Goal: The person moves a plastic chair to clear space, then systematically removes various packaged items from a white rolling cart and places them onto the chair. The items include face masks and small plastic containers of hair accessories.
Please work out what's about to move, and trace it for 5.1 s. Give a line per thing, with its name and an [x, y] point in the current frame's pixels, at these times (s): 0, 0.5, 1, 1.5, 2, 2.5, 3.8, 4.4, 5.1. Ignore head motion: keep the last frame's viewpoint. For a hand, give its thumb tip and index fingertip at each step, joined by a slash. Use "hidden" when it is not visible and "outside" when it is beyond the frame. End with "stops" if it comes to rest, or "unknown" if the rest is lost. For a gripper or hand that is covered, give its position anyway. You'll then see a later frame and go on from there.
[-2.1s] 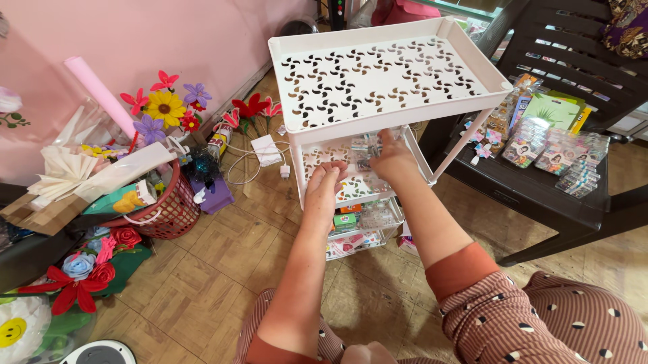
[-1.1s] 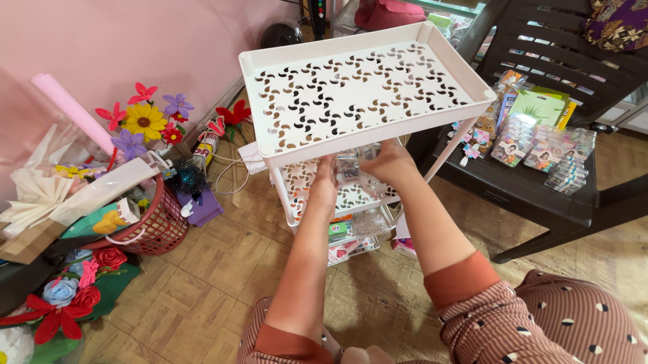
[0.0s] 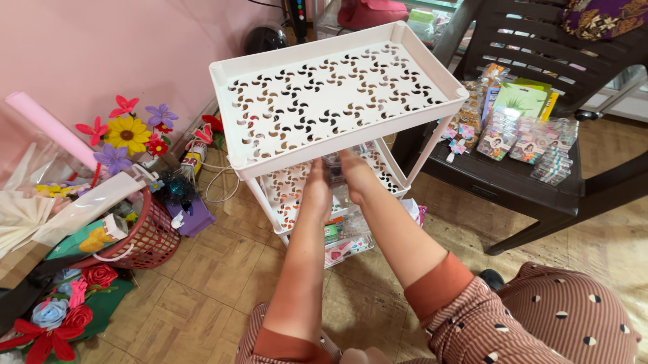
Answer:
stack of clear hair accessory containers: [333, 170] [343, 160] [390, 189] [498, 174] [487, 160] [473, 175] [496, 179] stops
left hand: [315, 157]/[328, 151] [339, 168]/[331, 153] [400, 213]/[377, 183] [503, 185]/[499, 173] [481, 170]/[489, 163] [457, 180]/[463, 181] [494, 197]/[494, 168] [502, 196]/[496, 170] [501, 197]/[496, 170]
right hand: [341, 144]/[333, 149] [352, 158]/[331, 158] [401, 197]/[385, 178] [510, 177]/[493, 171] [490, 164]/[501, 158] [480, 185]/[489, 158] [498, 203]/[508, 166] [510, 196]/[511, 172] [509, 193]/[519, 175]

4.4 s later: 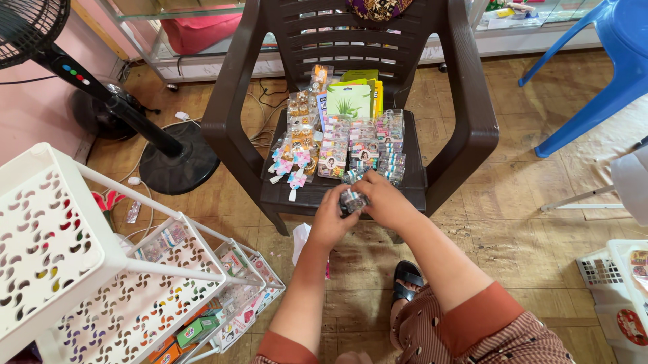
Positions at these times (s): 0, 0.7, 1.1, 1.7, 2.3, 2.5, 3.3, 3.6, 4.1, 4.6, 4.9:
stack of clear hair accessory containers: [353, 192] [357, 189] [356, 191] [358, 174] [354, 177] [353, 175] [361, 172] [365, 176] [366, 175] [361, 170] [361, 170]
left hand: [358, 213]/[346, 186] [360, 212]/[346, 186] [361, 212]/[351, 185] [361, 196]/[329, 168] [355, 192]/[332, 170] [355, 190]/[334, 170] [358, 185]/[346, 166] [369, 187]/[352, 168] [365, 187]/[358, 164] [349, 203]/[343, 183] [285, 270]/[290, 256]
right hand: [363, 213]/[353, 189] [369, 202]/[372, 180] [365, 209]/[353, 181] [398, 155]/[408, 129] [395, 150]/[402, 119] [380, 169]/[370, 154] [375, 180]/[365, 160] [395, 179]/[402, 157] [398, 179]/[404, 161] [385, 170]/[380, 150] [323, 214]/[315, 206]

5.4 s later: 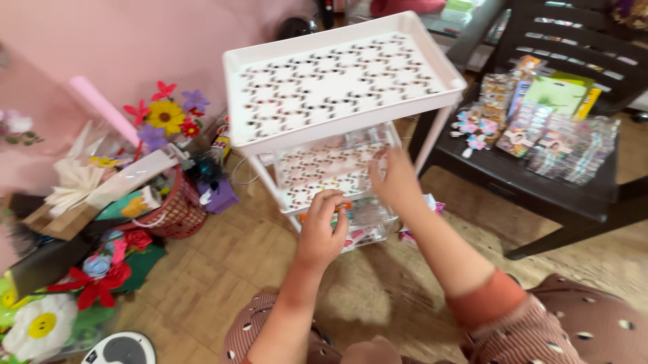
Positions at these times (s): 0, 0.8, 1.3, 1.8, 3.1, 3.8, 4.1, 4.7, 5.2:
small clear hair accessory container: [364, 136] [357, 137] [339, 141] [450, 208] [559, 139] [554, 144] stops
left hand: [342, 211]/[345, 201] [331, 203]/[334, 195] [335, 204]/[338, 197] [381, 212]/[387, 207] [427, 223]/[431, 220] [423, 226]/[426, 223] [424, 225]/[427, 221] [426, 218]/[430, 211] [390, 233]/[395, 221]
right hand: [373, 169]/[382, 158] [363, 131]/[378, 123] [325, 149]/[353, 123] [438, 211]/[442, 194] [547, 141]/[554, 135] [462, 163]/[470, 152] [452, 160]/[461, 143] [448, 161]/[455, 142] [428, 212]/[426, 200]

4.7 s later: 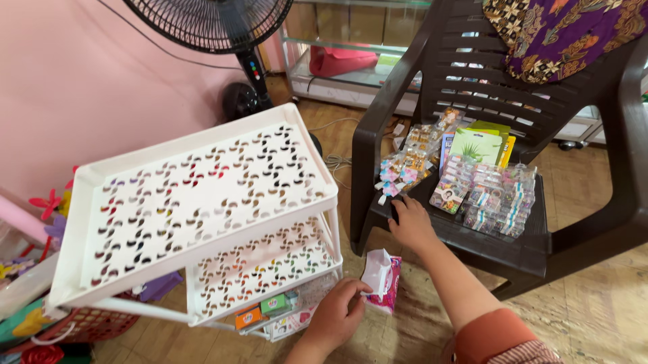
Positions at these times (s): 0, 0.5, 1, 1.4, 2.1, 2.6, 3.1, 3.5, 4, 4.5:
pair of small green and orange boxes: [274, 302] [274, 302] [274, 302] [276, 300] [288, 354] [267, 358] outside outside outside [231, 350]
small orange box: [248, 318] [248, 318] [248, 318] [248, 318] [248, 318] [248, 318] [248, 318] [248, 318] [248, 322] [268, 323]
left hand: [363, 302]/[367, 293] [322, 328]/[325, 313] outside/[252, 357] outside/[250, 344] outside/[289, 322] outside/[274, 333] outside outside outside/[237, 363] [255, 353]/[239, 328]
right hand: [391, 221]/[395, 201] [374, 283]/[372, 268] [303, 329]/[299, 311] [288, 312]/[289, 278] outside/[293, 323] [300, 317]/[299, 297] [255, 344]/[247, 308] [260, 335]/[248, 309] [261, 331]/[252, 310] [280, 326]/[270, 309]

